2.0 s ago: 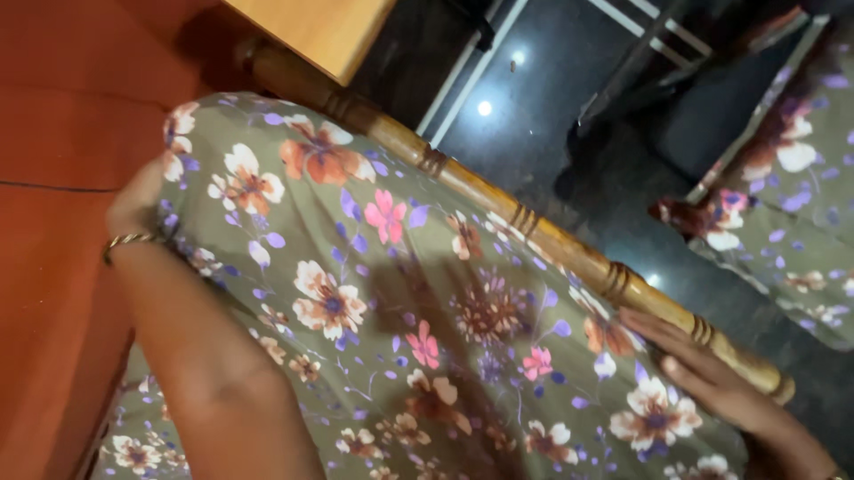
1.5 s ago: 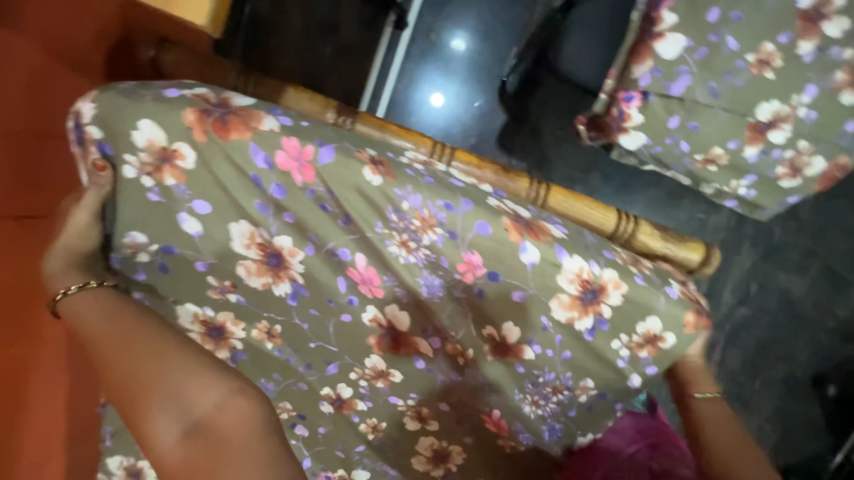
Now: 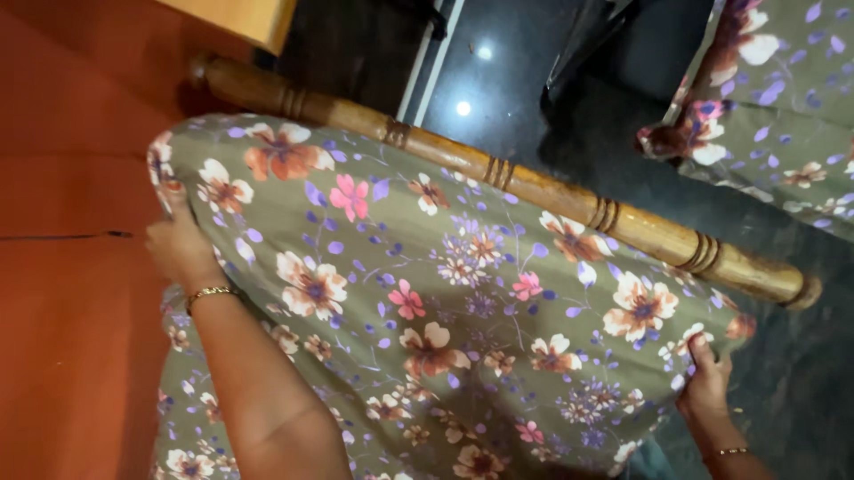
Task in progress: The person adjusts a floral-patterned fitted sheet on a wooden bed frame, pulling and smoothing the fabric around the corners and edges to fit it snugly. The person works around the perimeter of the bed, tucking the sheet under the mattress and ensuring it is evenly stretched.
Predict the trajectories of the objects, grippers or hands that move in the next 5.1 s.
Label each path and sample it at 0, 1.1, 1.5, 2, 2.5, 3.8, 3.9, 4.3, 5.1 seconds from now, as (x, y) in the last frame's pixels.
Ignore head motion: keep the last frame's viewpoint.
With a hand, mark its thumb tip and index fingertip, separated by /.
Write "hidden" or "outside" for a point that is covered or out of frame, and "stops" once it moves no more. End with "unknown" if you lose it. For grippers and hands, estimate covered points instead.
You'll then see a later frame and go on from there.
olive floral sheet with mattress: (420, 307) (429, 308) (408, 318) (379, 374) (329, 409) (329, 409) (329, 409) outside outside
left hand: (179, 181)/(184, 231) (270, 172)/(239, 185) (533, 317)/(493, 279) (525, 347)/(495, 304) outside outside outside outside outside
right hand: (697, 335)/(700, 319) (658, 291)/(668, 281) (663, 300)/(648, 291) (650, 296)/(652, 292) (617, 410)/(616, 371) outside outside outside outside

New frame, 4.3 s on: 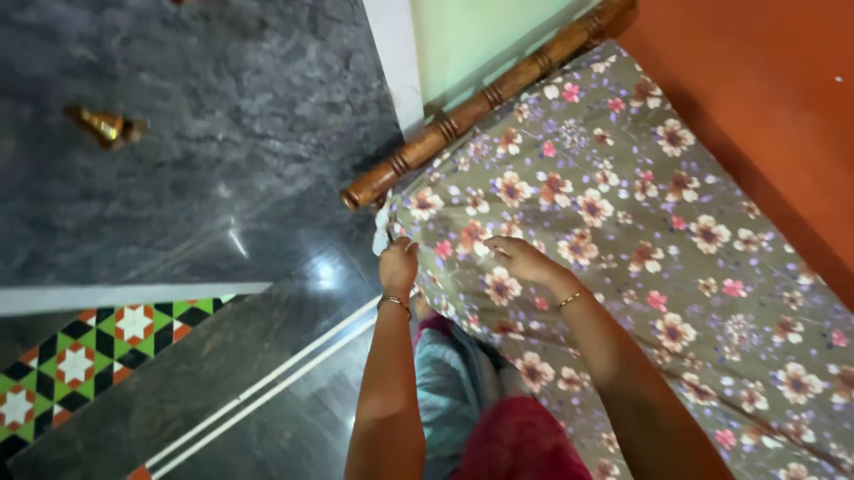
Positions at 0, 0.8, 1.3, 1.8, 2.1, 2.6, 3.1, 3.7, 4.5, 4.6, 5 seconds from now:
olive floral sheet with mattress: (627, 267) (558, 198) (559, 193) (559, 193) (555, 187) (545, 184) (533, 178) (519, 177) (530, 186) (526, 183) (540, 170)
left hand: (416, 246)/(408, 240) (399, 183)/(380, 159) (393, 183)/(383, 157) (392, 176)/(382, 155) (390, 176)/(380, 155) (387, 176)/(377, 156) (396, 179)/(388, 162) (395, 181)/(392, 169) (399, 184)/(405, 188) stops
right hand: (492, 253)/(484, 242) (403, 212)/(401, 187) (396, 192)/(390, 172) (389, 194)/(400, 198) (388, 189)/(396, 193) (382, 186)/(393, 188) (386, 181)/(396, 184) (384, 180)/(391, 178) (380, 186)/(386, 176) stops

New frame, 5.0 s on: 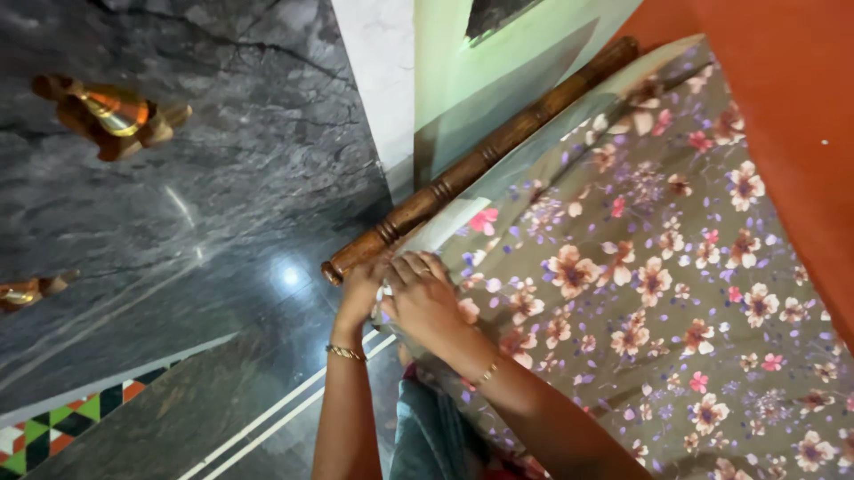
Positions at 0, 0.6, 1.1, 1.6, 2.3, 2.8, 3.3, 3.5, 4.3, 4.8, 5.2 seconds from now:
olive floral sheet with mattress: (640, 287) (664, 314) (678, 311) (689, 298) (634, 237) (667, 206) (658, 243) (655, 257) (692, 305) (699, 372) (659, 402)
left hand: (386, 259)/(390, 257) (383, 261)/(385, 248) (412, 217)/(402, 213) (467, 209)/(453, 175) (536, 146)/(524, 144) (532, 75)/(525, 69) (530, 160)/(518, 161) (522, 163)/(511, 167) (532, 179)/(522, 165) (488, 265)/(482, 233) (409, 296)/(385, 275)
right hand: (385, 299)/(389, 268) (381, 297)/(382, 269) (504, 197)/(497, 178) (618, 154)/(615, 140) (670, 93)/(667, 57) outside (655, 77)/(692, 68) (654, 86)/(673, 80) (651, 151)/(666, 139) (558, 298)/(587, 274) (524, 375)/(537, 363)

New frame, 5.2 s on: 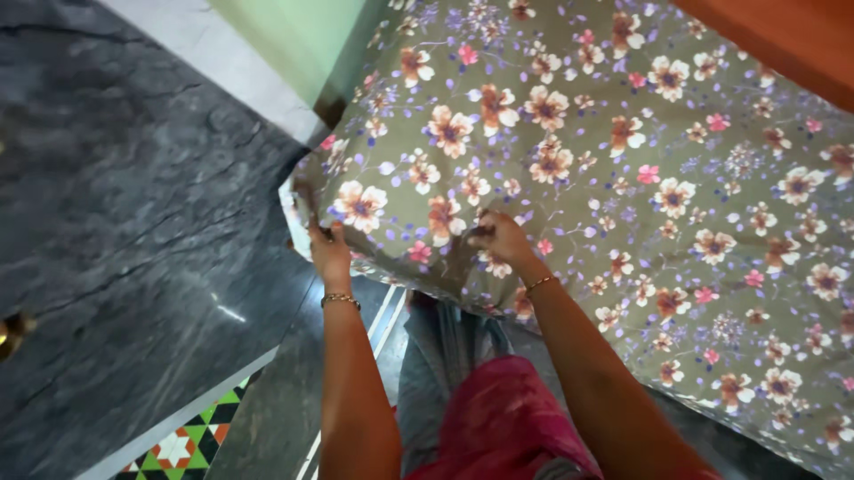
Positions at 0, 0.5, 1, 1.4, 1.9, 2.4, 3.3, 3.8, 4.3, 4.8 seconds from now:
olive floral sheet with mattress: (587, 200) (557, 207) (551, 182) (551, 141) (505, 121) (504, 105) (488, 104) (476, 116) (480, 140) (460, 189)
left hand: (338, 221)/(312, 213) (302, 201)/(299, 209) (335, 199)/(326, 189) (377, 159)/(352, 142) (397, 119)/(376, 95) (380, 116)/(367, 118) (376, 122)/(380, 130) (355, 152)/(354, 151) (316, 256)/(312, 253) (316, 311)/(308, 304)
right hand: (471, 240)/(480, 226) (437, 248)/(439, 237) (435, 192)/(434, 179) (465, 80)/(472, 51) (465, 6)/outside outside (393, 67)/(401, 62) (379, 82)/(387, 80) (333, 215)/(350, 209) (316, 238)/(319, 227)

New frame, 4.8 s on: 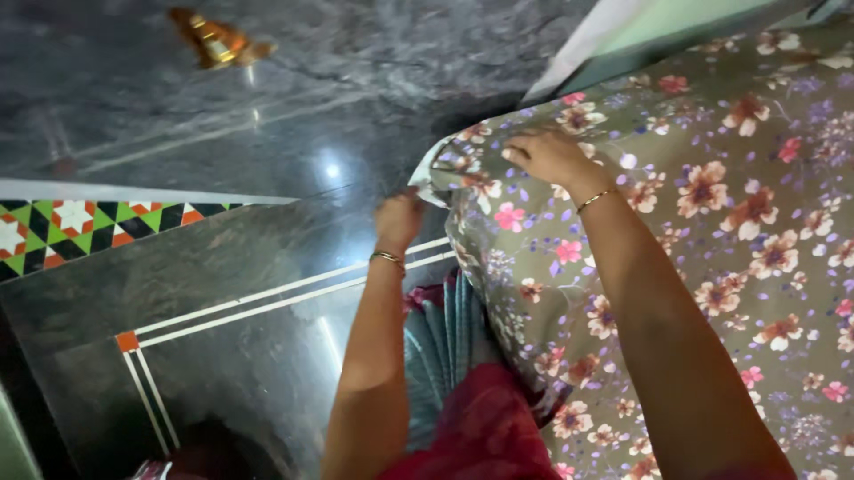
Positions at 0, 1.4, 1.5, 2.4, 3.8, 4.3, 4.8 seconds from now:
olive floral sheet with mattress: (667, 247) (691, 227) (694, 226) (761, 243) (772, 194) (789, 192) (784, 176)
left hand: (423, 199)/(419, 185) (464, 175)/(479, 187) (465, 177)/(478, 186) (506, 134)/(499, 136) (846, 47)/(801, 64) outside/(844, 49) outside/(816, 63)
right hand: (508, 151)/(511, 143) (490, 160)/(495, 155) (506, 154)/(512, 150) (630, 114)/(627, 105) outside outside outside

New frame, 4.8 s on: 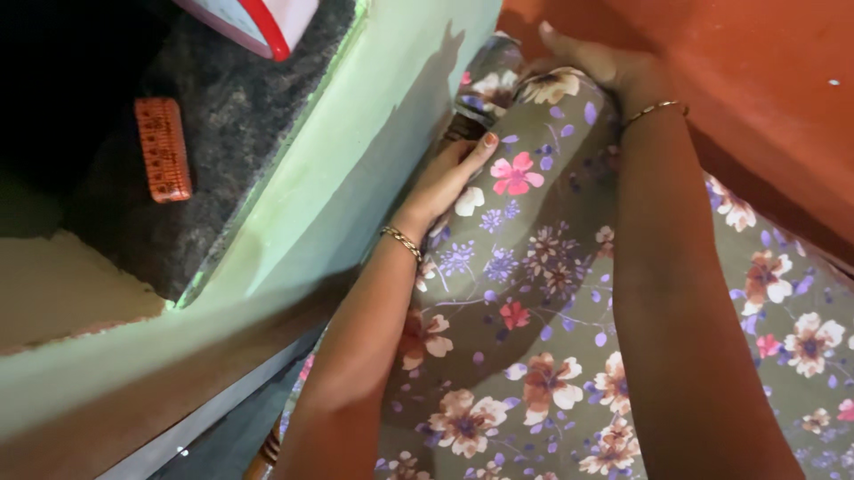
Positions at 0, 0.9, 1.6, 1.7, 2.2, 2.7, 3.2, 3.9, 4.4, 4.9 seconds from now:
olive floral sheet with mattress: (554, 307) (525, 315) (530, 319) (528, 321) (522, 322) (488, 354) (467, 378) (483, 367) (487, 357) (495, 356)
left hand: (490, 138)/(488, 157) (355, 287)/(370, 268) (378, 266)/(405, 275) (379, 294)/(391, 290) (375, 315)/(383, 290) outside outside outside outside outside
right hand: (542, 26)/(527, 80) (561, 69)/(574, 86) (561, 71)/(574, 85) (559, 71)/(572, 84) (539, 66)/(554, 76) (512, 65)/(529, 66) (508, 65)/(524, 61) (511, 61)/(525, 55) (515, 62)/(529, 54) (520, 60)/(532, 55)

